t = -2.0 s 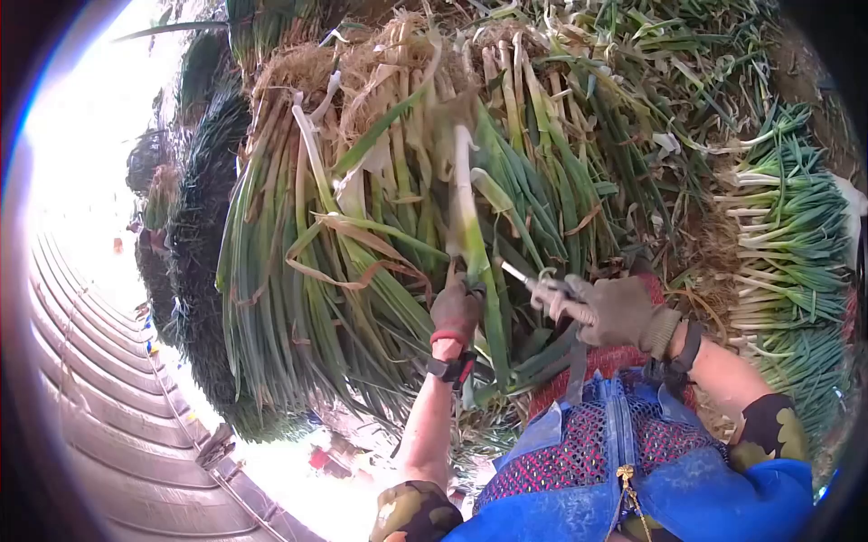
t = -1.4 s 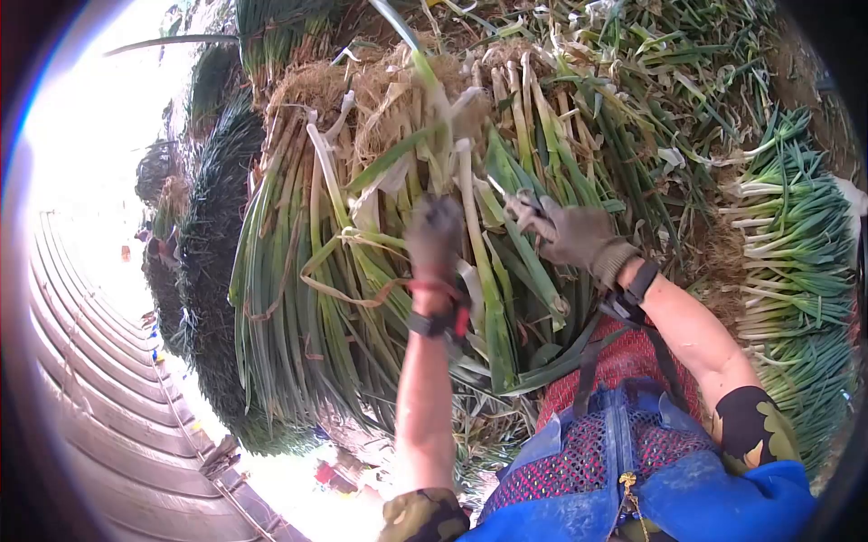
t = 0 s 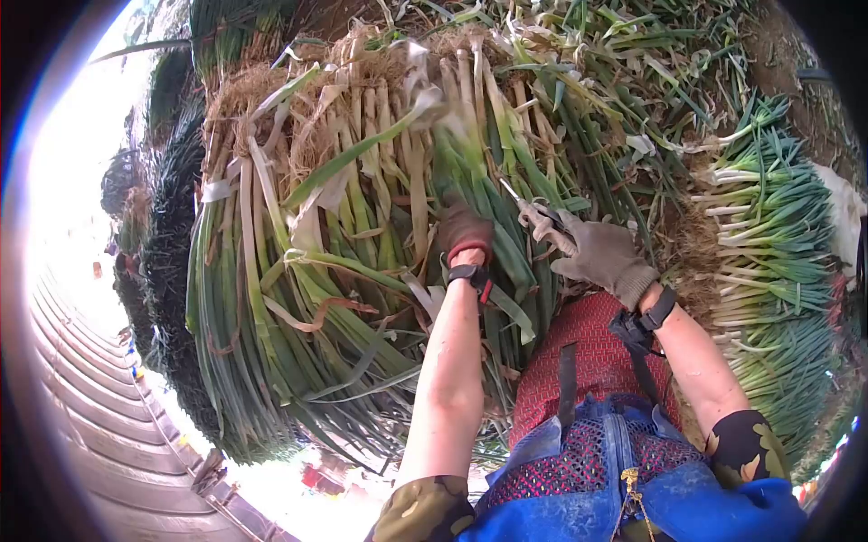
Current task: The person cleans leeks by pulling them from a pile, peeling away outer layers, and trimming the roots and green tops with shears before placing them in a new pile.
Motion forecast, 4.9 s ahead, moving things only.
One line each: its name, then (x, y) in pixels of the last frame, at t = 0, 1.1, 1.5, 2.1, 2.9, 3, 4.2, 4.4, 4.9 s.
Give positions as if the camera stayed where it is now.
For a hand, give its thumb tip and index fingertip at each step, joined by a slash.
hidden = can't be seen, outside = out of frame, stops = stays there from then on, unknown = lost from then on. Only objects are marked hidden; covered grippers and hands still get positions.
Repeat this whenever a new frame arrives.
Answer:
metal shears: (540, 221) (508, 298) (504, 291) (494, 235) (484, 185) (474, 176) (515, 258) (564, 242) (565, 191)
leek: (468, 183) (451, 258) (454, 264) (456, 239) (463, 263) (461, 249) (434, 325) (263, 364) (265, 280)
left hand: (486, 219)/(456, 201) (476, 371)/(453, 332) (471, 370)/(450, 333) (480, 270)/(455, 258) (447, 255)/(432, 247) (483, 283)/(465, 266) (464, 381)/(436, 354) (310, 403)/(279, 389) (438, 220)/(425, 196)
right hand: (559, 264)/(565, 211) (539, 336)/(543, 300) (531, 335)/(532, 286) (510, 267)/(518, 233) (499, 216)/(509, 183) (490, 205)/(498, 175) (534, 303)/(539, 258) (577, 286)/(587, 246) (579, 228)/(585, 189)

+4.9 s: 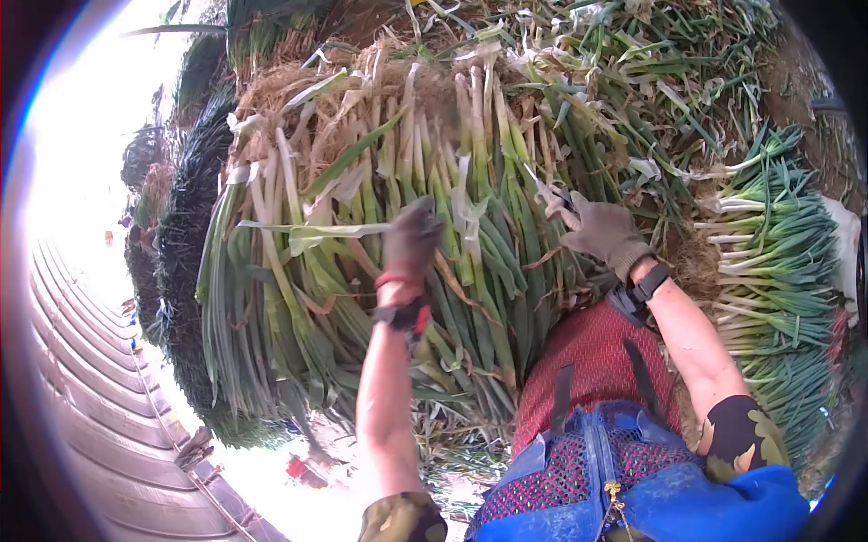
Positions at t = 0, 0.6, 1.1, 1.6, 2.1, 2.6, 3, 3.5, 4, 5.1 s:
metal shears: (556, 202) (562, 201) (572, 204) (561, 211) (540, 201) (537, 241) (509, 247) (493, 227) (507, 217) (509, 293)
leek: (515, 169) (514, 162) (519, 209) (519, 250) (512, 287) (263, 294) (278, 272) stops
leek: hidden hidden hidden hidden hidden hidden hidden (456, 209) (458, 217) (483, 310)
left hand: (437, 220)/(427, 197) (521, 183)/(503, 178) (534, 233)/(512, 224) (538, 281)/(518, 272) (530, 312)/(509, 304) (271, 320)/(256, 305) (459, 245)/(449, 231) (455, 224)/(440, 217) (461, 228)/(450, 222) (488, 351)/(473, 339)
right hand: (566, 237)/(575, 202) (583, 234)/(588, 192) (589, 251)/(590, 203) (587, 247)/(587, 203) (563, 230)/(566, 204) (567, 276)/(567, 238) (524, 282)/(524, 235) (504, 261)/(507, 217) (524, 256)/(528, 210) (535, 334)/(534, 294)

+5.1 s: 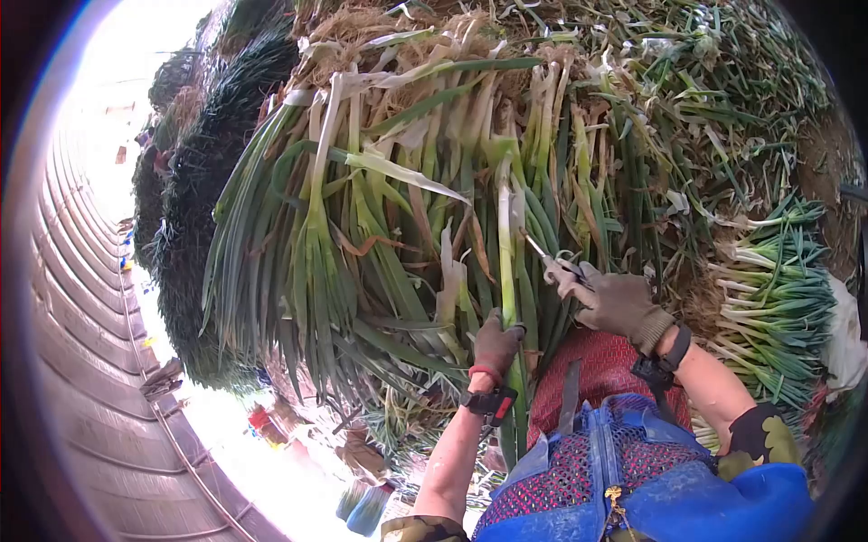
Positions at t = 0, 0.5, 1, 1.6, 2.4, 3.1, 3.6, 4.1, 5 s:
metal shears: (563, 272) (543, 225) (577, 196) (563, 210) (602, 220) (601, 215) (609, 297) (607, 265) (571, 196)
leek: (509, 291) (509, 303) (469, 280) (289, 211) stops
leek: hidden hidden hidden hidden (560, 204) (543, 246) (549, 254) (540, 259) (537, 271)
left hand: (520, 327)/(504, 314) (517, 336)/(502, 325) (473, 310)/(468, 292) (437, 181)/(433, 166) (572, 212)/(557, 203) (560, 267)/(556, 256) (564, 278)/(541, 254) (556, 286)/(533, 262) (550, 306)/(532, 280)
right hand: (579, 315)/(585, 279) (554, 259)/(563, 231) (576, 236)/(586, 203) (575, 246)/(588, 216) (612, 260)/(624, 223) (609, 253)/(621, 211) (623, 344)/(636, 295) (619, 309)/(631, 270) (579, 228)/(589, 203)

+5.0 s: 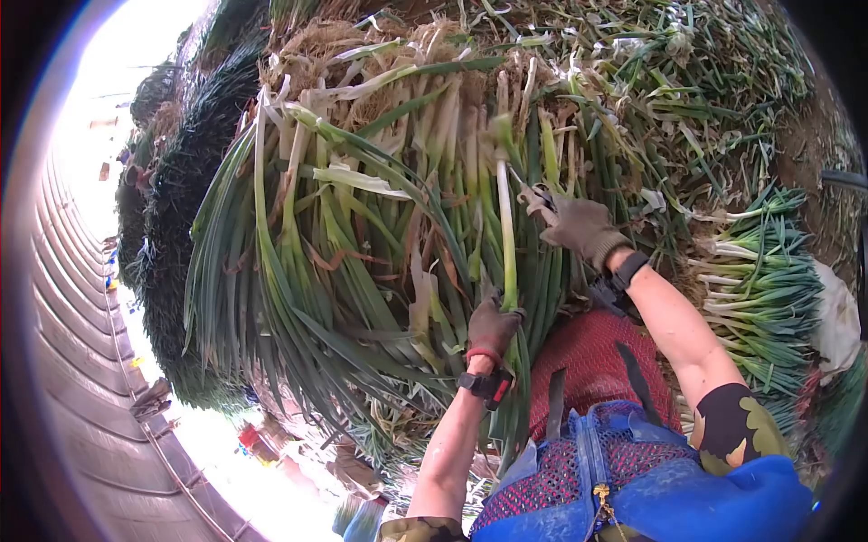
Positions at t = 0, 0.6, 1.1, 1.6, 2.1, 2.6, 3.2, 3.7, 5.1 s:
metal shears: (537, 201) (526, 197) (602, 240) (590, 243) (594, 249) (584, 267) (572, 316) (541, 286) (588, 127)
leek: (510, 278) (494, 287) (362, 262) stops
leek: hidden hidden hidden (556, 201) (551, 190) (528, 207) (503, 286) (473, 304) (398, 410)
left hand: (521, 312)/(502, 287) (497, 314)/(490, 285) (374, 326)/(368, 280) (436, 224)/(437, 209) (556, 221)/(545, 212) (526, 224)/(517, 214) (501, 310)/(488, 283) (474, 341)/(467, 306) (404, 452)/(390, 413)
right hand: (546, 232)/(556, 206) (534, 221)/(547, 198) (607, 269)/(619, 239) (600, 265)/(614, 234) (608, 262)/(619, 228) (613, 294)/(623, 248) (622, 366)/(624, 316) (575, 349)/(583, 305) (562, 204)/(593, 170)

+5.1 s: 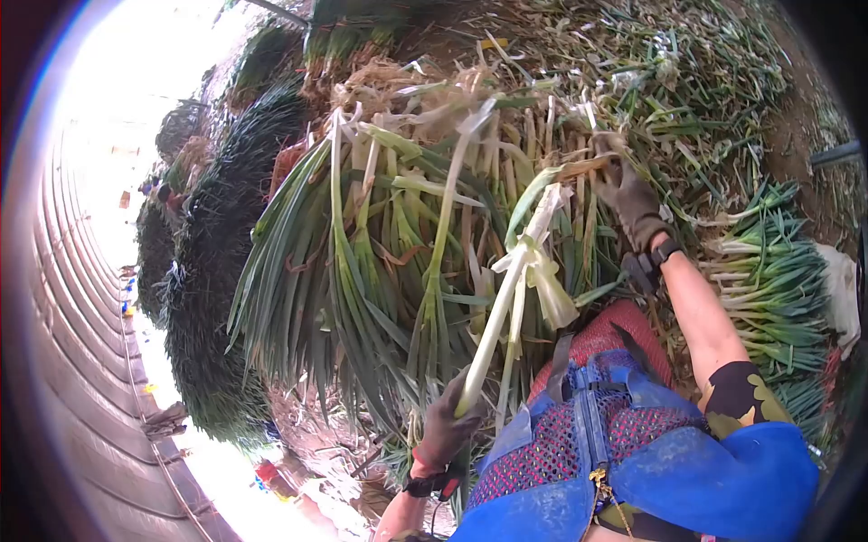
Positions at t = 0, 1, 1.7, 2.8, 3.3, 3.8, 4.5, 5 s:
metal shears: (601, 146) hidden (556, 197) stops
leek: (435, 264) (435, 264) (435, 264) (435, 264) (436, 262) (389, 238) hidden hidden
leek: (486, 352) (552, 402) (642, 338) hidden hidden hidden hidden hidden
left hand: (484, 406)/(470, 370) (552, 462)/(558, 438) (591, 399)/(583, 377) (506, 362)/(497, 351) (442, 271)/(423, 260) (401, 252)/(386, 243) (389, 239)/(363, 219) (406, 240)/(387, 228)
right hand: (593, 189)/(611, 167) (629, 167)/(625, 152) (713, 226)/(707, 191) (764, 332)/(759, 334) (627, 276)/(625, 256) (608, 299)/(609, 288) (622, 307)/(624, 295) (597, 290)/(601, 272)

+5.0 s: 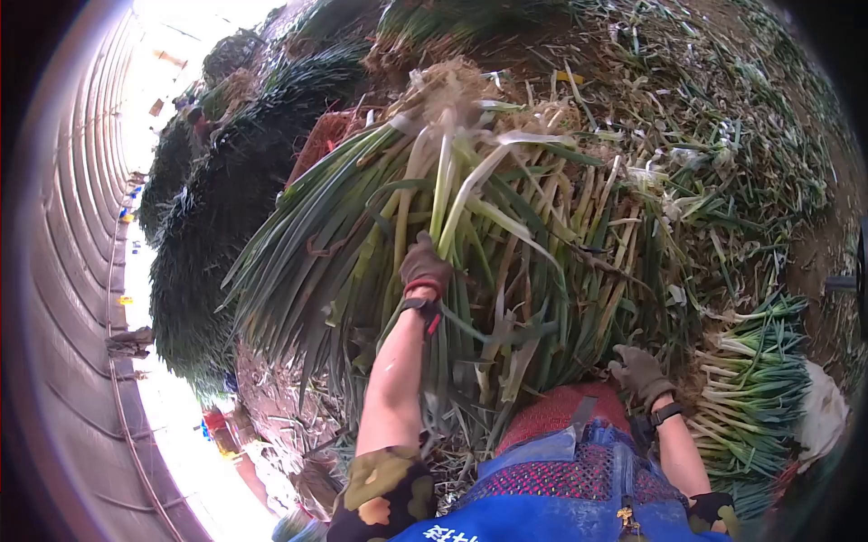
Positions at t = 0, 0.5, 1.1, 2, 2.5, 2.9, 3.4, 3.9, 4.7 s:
bunch of leeks: (439, 233) (519, 367) (525, 475) (540, 505) (574, 443) (583, 428) (586, 433) (560, 428) (545, 430)
left hand: (443, 262)/(427, 243) (509, 422)/(507, 376) (536, 540)/(524, 501) outside/(543, 538) (548, 509)/(538, 474) (553, 484)/(549, 455) (553, 483)/(548, 442) (500, 475)/(513, 433) (495, 495)/(521, 452)
right hand: (611, 367)/(618, 350) (607, 332)/(612, 292) (711, 186)/(708, 186) (658, 119)/(660, 103) (617, 316)/(611, 284) (674, 243)/(678, 236) (728, 197)/(730, 199) (714, 286)/(697, 247) (813, 291)/(818, 279)

